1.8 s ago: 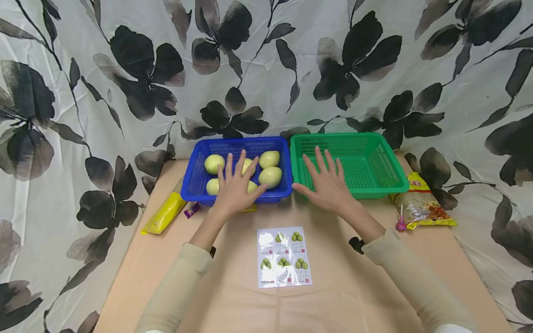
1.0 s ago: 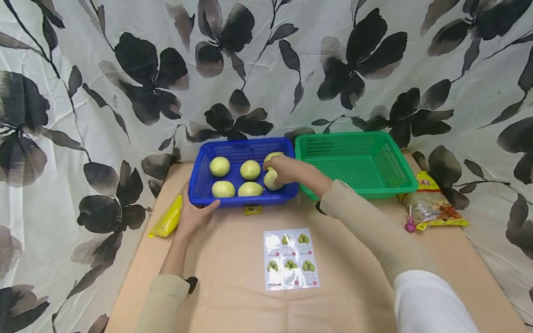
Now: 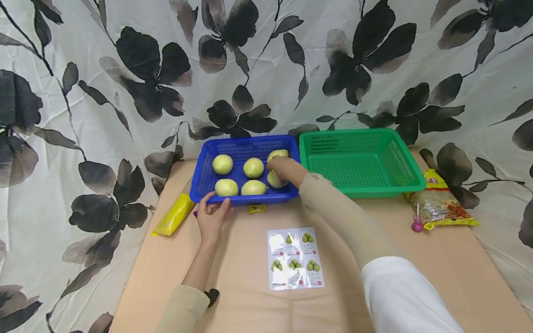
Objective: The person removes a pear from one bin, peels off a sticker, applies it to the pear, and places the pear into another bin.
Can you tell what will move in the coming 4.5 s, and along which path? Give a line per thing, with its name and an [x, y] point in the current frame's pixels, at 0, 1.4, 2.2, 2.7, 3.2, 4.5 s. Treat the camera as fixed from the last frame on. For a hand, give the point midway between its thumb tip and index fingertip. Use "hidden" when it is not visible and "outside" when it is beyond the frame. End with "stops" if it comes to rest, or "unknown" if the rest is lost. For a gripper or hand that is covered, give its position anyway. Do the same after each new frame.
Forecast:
pale yellow pear: [277, 178] [278, 179] [270, 172] [281, 212] [291, 221] [293, 216]
left hand: [215, 195] [221, 198] [221, 198] [221, 198] [221, 198] [258, 229]
right hand: [273, 176] [273, 181] [267, 176] [280, 215] [289, 223] [292, 218]

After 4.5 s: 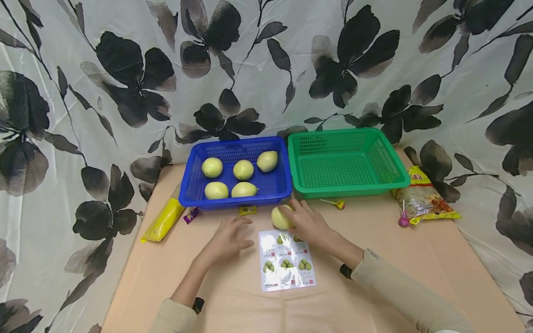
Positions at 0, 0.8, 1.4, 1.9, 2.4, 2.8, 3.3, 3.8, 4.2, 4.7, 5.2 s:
pear-print sticker: [267, 244] [267, 244] [267, 244] [267, 244] [267, 246] [269, 245] [269, 245] [272, 246] [276, 247] [281, 248] [286, 239]
left hand: [248, 232] [259, 247] [260, 246] [260, 246] [261, 248] stops
right hand: [282, 220] [281, 219] [267, 238] [268, 241] [268, 242] [270, 244] [269, 243] [272, 245] [278, 245] [282, 246] [288, 235]

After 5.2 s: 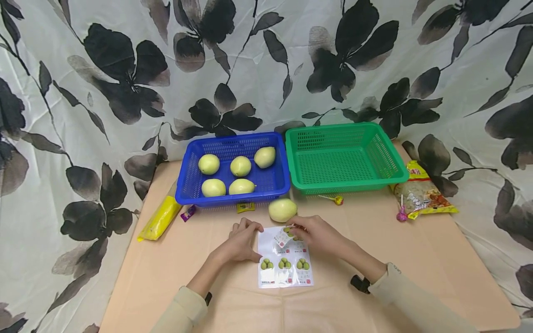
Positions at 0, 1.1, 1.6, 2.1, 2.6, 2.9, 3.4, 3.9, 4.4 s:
pale yellow pear: [282, 210] [283, 211] [284, 211] [284, 212] [285, 212] [285, 213] [286, 212] [291, 213] [325, 219]
pear-print sticker: [285, 237] [284, 206] [284, 207] [285, 207] [285, 209] [286, 210] [288, 209] [294, 210] [329, 216]
left hand: [261, 249] [277, 212] [278, 211] [279, 208] [278, 206] [278, 208] [279, 210] [285, 212] [309, 196]
right hand: [287, 233] [291, 206] [291, 206] [291, 207] [292, 208] [294, 209] [294, 208] [291, 214] [326, 219]

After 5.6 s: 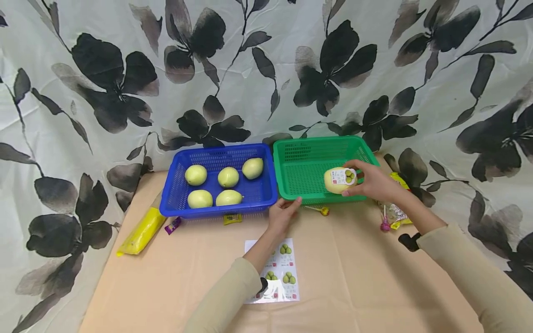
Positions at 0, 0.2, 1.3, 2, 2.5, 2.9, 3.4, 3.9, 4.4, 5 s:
pale yellow pear: [339, 180] [333, 176] [316, 177] [310, 178] [311, 177] stops
pear-print sticker: [344, 177] [337, 172] [317, 171] [309, 172] [313, 172] stops
left hand: [298, 199] [299, 203] [299, 200] [298, 200] [299, 200] [299, 199] [299, 199] [276, 204] [205, 206] [193, 214]
right hand: [342, 181] [336, 176] [318, 175] [312, 176] [314, 178] [312, 176] [311, 172] [300, 170] [261, 181] [223, 197]

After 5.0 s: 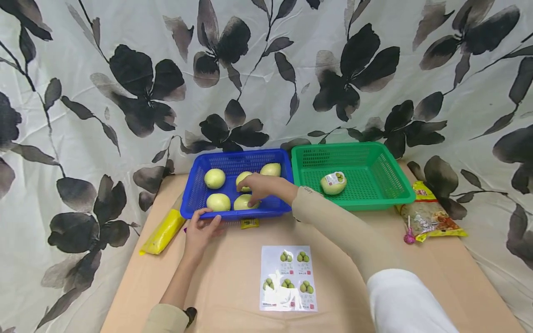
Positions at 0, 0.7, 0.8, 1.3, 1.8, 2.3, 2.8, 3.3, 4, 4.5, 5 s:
pale yellow pear: [246, 203] [248, 203] [248, 203] [249, 201] [251, 193] [265, 208] [283, 234] [288, 232] stops
left hand: [212, 215] [213, 215] [213, 215] [213, 215] [213, 215] [213, 215] [213, 215] [213, 215] [213, 212] [250, 243] [262, 252]
right hand: [241, 199] [240, 206] [241, 206] [242, 204] [244, 197] [262, 212] [279, 238] [285, 235] stops

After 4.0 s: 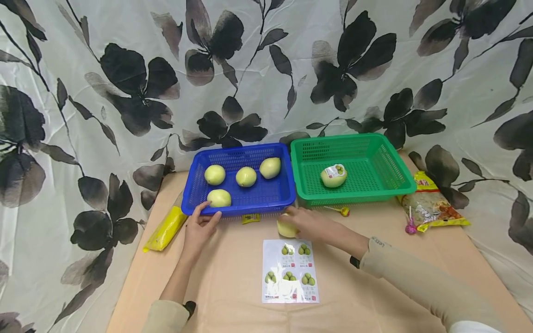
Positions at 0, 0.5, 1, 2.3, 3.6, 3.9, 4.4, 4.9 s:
glossy white sticker sheet: [290, 270] [290, 270] [290, 271] [293, 277] [295, 287] stops
pear-print sticker: [288, 254] [288, 254] [288, 254] [291, 261] [292, 269] [292, 269] [293, 271] [295, 273]
left hand: [213, 209] [251, 239] [263, 248] [267, 254] [267, 263] stops
right hand: [287, 229] [287, 228] [287, 229] [289, 233] [289, 266] [290, 267] [289, 263] [295, 271]

